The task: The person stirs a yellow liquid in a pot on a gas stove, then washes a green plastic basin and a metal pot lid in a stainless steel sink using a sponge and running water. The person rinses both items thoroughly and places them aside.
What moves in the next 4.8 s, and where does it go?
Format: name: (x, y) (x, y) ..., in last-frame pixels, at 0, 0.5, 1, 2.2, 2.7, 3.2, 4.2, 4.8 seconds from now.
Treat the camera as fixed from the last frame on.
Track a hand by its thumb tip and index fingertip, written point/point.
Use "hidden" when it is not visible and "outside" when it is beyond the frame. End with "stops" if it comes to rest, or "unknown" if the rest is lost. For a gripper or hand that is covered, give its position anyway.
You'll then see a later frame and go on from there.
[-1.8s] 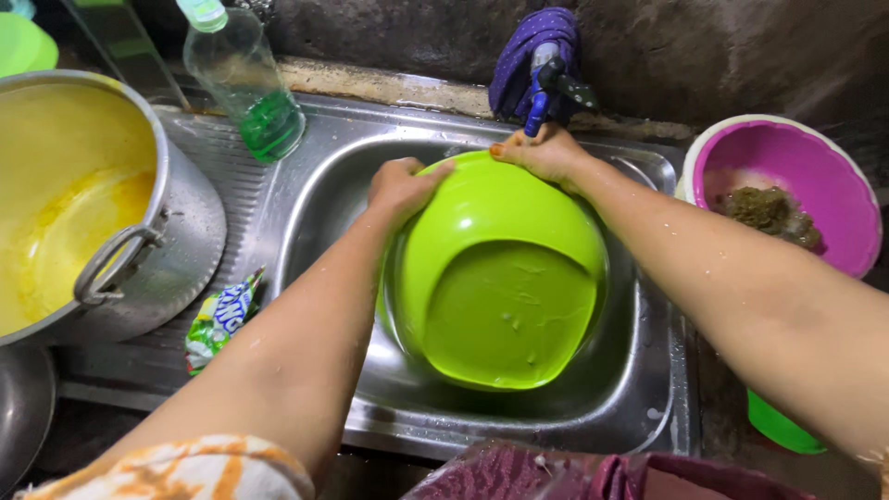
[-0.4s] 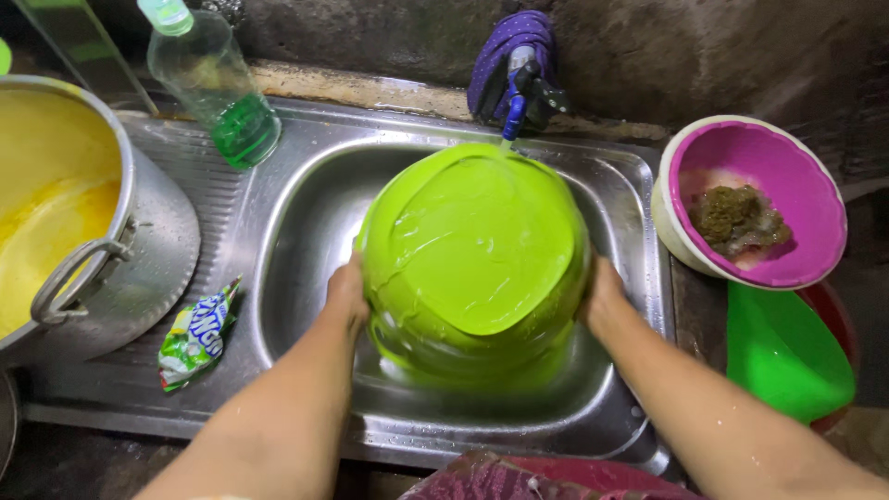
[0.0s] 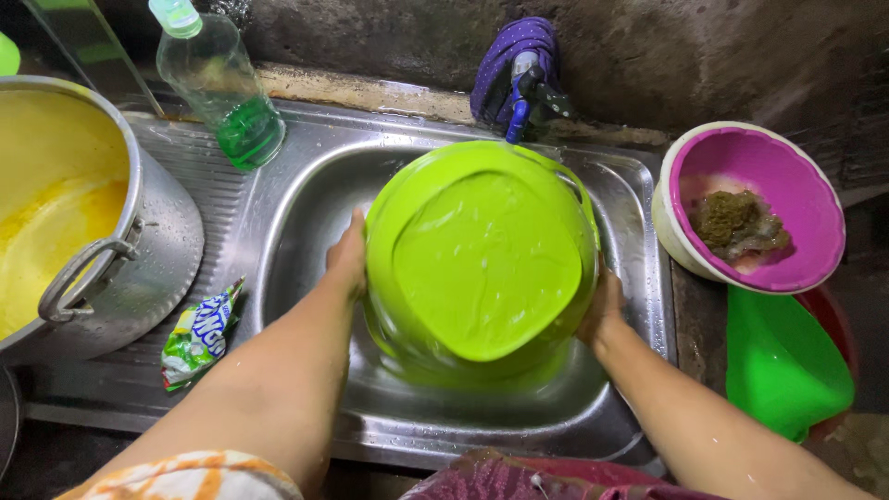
lime green plastic basin: (482, 261) (415, 248) (422, 246) outside (883, 317) (766, 268) (787, 331) (763, 424)
black tap handle: (550, 97) (542, 92) (566, 145) stops
left hand: (358, 212)/(365, 235) (281, 276)/(320, 268) (317, 304)/(323, 280) (655, 315)/(630, 294) (766, 331)/(779, 280) (742, 313)/(753, 269) (729, 329)/(739, 282) (543, 283)/(535, 225)
right hand: (598, 249)/(566, 249) (552, 107)/(543, 103) (606, 183)/(571, 196) outside outside (791, 293)/(766, 284) (801, 311)/(799, 306) (546, 278)/(564, 232)

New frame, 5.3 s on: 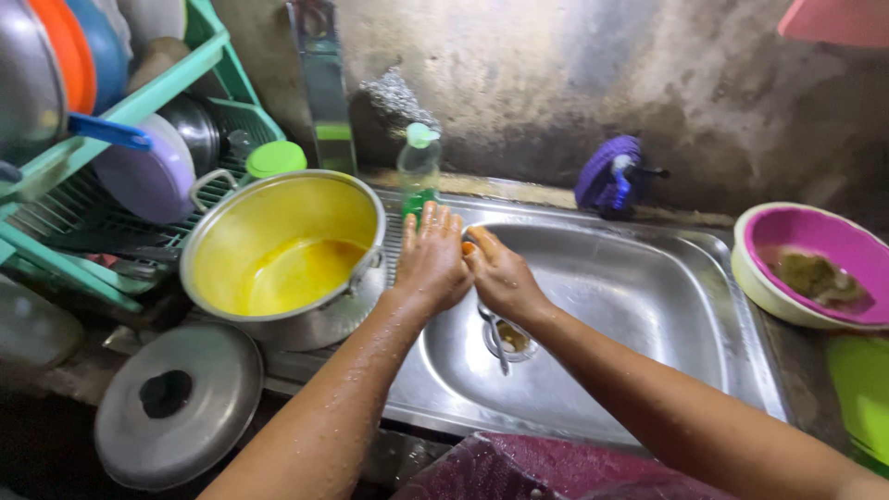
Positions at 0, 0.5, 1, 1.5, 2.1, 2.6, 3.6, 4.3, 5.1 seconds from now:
metal pot lid with black knob: (178, 404) (178, 404) (157, 410) (111, 396) (333, 228) (499, 236) (591, 254) (596, 273) (588, 291)
olive green scouring sponge: (813, 276) (813, 276) (813, 276) (813, 276) (813, 276) (813, 276) (813, 276) (813, 276) (609, 268)
large aluminium pot with yellow residue: (289, 257) (265, 270) (268, 265) (280, 262) (264, 261) stops
black tap handle: (649, 171) (649, 171) (649, 171) (649, 171) (649, 171) (649, 171) (622, 152) stops
left hand: (464, 251)/(452, 216) (245, 255)/(245, 251) (197, 378)/(163, 379) (133, 337)/(99, 346) (297, 182)/(298, 187) (503, 183)/(501, 188) (536, 266)/(541, 267) (537, 259)/(545, 272) (528, 273)/(530, 272)
right hand: (472, 250)/(471, 233) (339, 268)/(341, 259) (336, 301)/(332, 296) (345, 296)/(343, 284) (416, 167)/(389, 192) (608, 196)/(583, 202) (629, 163)/(632, 166) (728, 160)/(737, 165) (598, 262)/(600, 248)

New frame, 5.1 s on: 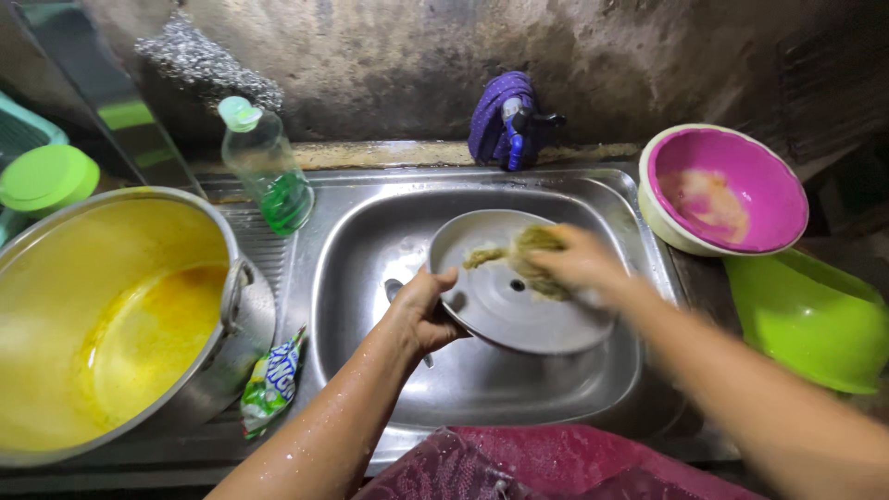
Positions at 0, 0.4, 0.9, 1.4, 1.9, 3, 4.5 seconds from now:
metal pot lid with black knob: (520, 282) (473, 274) (479, 278) (522, 277) (486, 285) (405, 260) (452, 292)
olive green scouring sponge: (539, 260) (506, 274) (495, 248) (511, 228) (509, 222) (427, 326) (488, 317)
left hand: (452, 274)/(455, 268) (394, 248)/(426, 253) (387, 248)/(426, 257) (417, 243)/(454, 253) (375, 222)/(412, 247) (326, 212)/(368, 200) (400, 210)/(424, 215)
right hand: (527, 251)/(527, 231) (511, 277)/(493, 264) (492, 263)/(470, 232) (505, 249)/(488, 223) (510, 285)/(480, 239) (433, 307)/(432, 286) (493, 307)/(485, 293)

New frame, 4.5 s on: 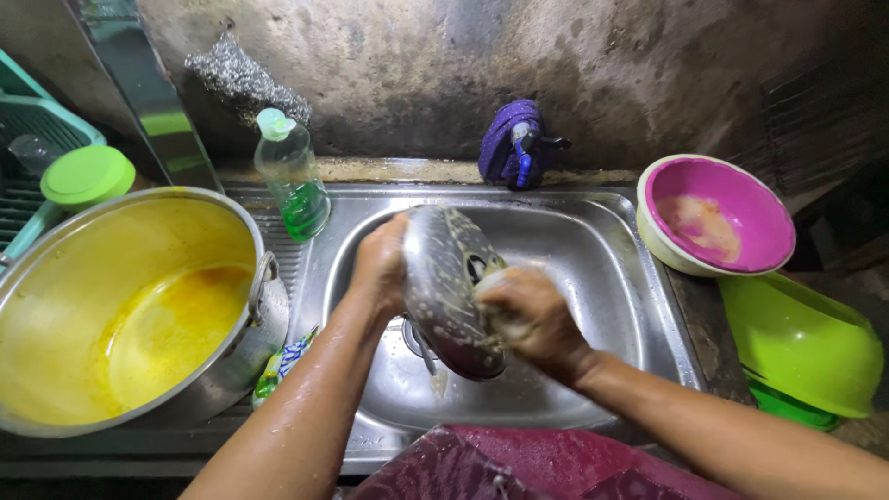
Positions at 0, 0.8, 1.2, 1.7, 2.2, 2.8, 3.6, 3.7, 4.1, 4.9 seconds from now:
metal pot lid with black knob: (456, 292) (498, 271) (512, 251) (520, 246) (519, 244) (478, 280) (507, 239) (507, 240) (521, 241) (496, 235)
olive green scouring sponge: (495, 306) (586, 215) (638, 164) stops
black tap handle: (549, 142) (549, 142) (532, 117) (558, 128) (558, 128) (535, 131) (528, 127) stops
left hand: (408, 212)/(431, 218) (453, 230)/(468, 232) (455, 222)/(471, 225) (443, 229)/(461, 228) (446, 229)/(465, 237) (401, 255)/(413, 273) (427, 240)/(445, 248) (428, 240)/(446, 247) (443, 232)/(459, 242) (443, 227)/(440, 238)
right hand: (496, 304)/(490, 290) (564, 124)/(568, 116) (542, 121)/(547, 128) (580, 205)/(574, 220) (576, 203)/(567, 207) (551, 141)/(549, 143) (512, 220)/(515, 206) (508, 216)/(512, 200) (521, 236)/(527, 211) (542, 202)/(514, 227)

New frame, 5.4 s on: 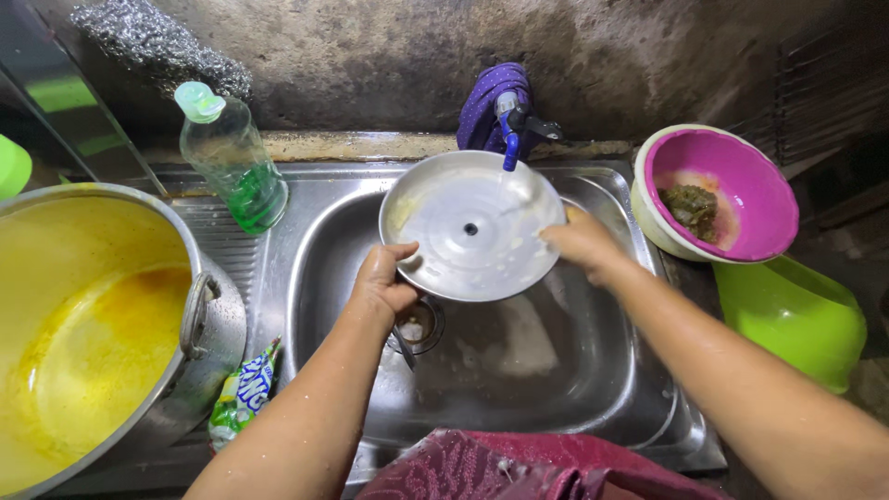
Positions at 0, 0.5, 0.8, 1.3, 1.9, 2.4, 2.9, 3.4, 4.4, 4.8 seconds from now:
metal pot lid with black knob: (472, 226) (493, 230) (527, 248) (493, 245) (497, 250) (469, 264) (492, 234) (465, 243) (503, 244) (496, 245)
left hand: (413, 242)/(421, 240) (428, 231)/(451, 232) (443, 240)/(465, 242) (419, 243)/(442, 244) (419, 243)/(440, 245) (401, 243)/(420, 254) (398, 234)/(413, 253) (377, 248)/(402, 261) (425, 239)/(426, 230) (415, 234)/(424, 231)
right hand: (540, 229)/(536, 211) (453, 266)/(443, 227) (460, 234)/(471, 194) (445, 265)/(437, 226) (460, 249)/(459, 212) (436, 324)/(428, 292) (570, 230)/(556, 223) (548, 243)/(532, 239) (478, 224)/(493, 188) (467, 243)/(472, 209)

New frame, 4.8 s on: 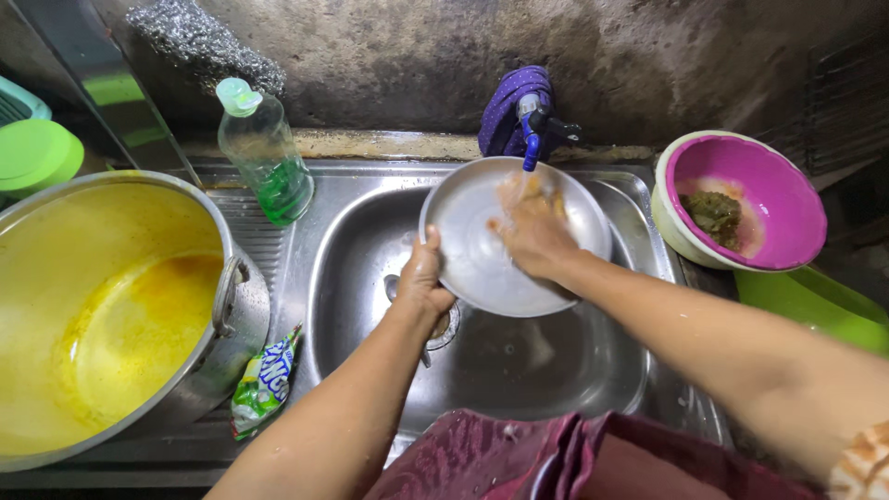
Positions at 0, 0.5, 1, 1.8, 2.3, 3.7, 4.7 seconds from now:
metal pot lid with black knob: (515, 236) (520, 241) (527, 247) (476, 264) (527, 227) (533, 284) (704, 283)
left hand: (434, 225)/(443, 221) (439, 227)/(450, 219) (442, 231)/(453, 226) (383, 229)/(412, 251) (447, 241)/(474, 238) (436, 276)/(456, 273) (628, 279)/(649, 271)
right hand: (486, 234)/(491, 199) (472, 243)/(472, 212) (476, 237)/(481, 198) (486, 231)/(480, 224) (609, 234)/(594, 226) (622, 275)/(618, 279) (804, 283)/(792, 285)

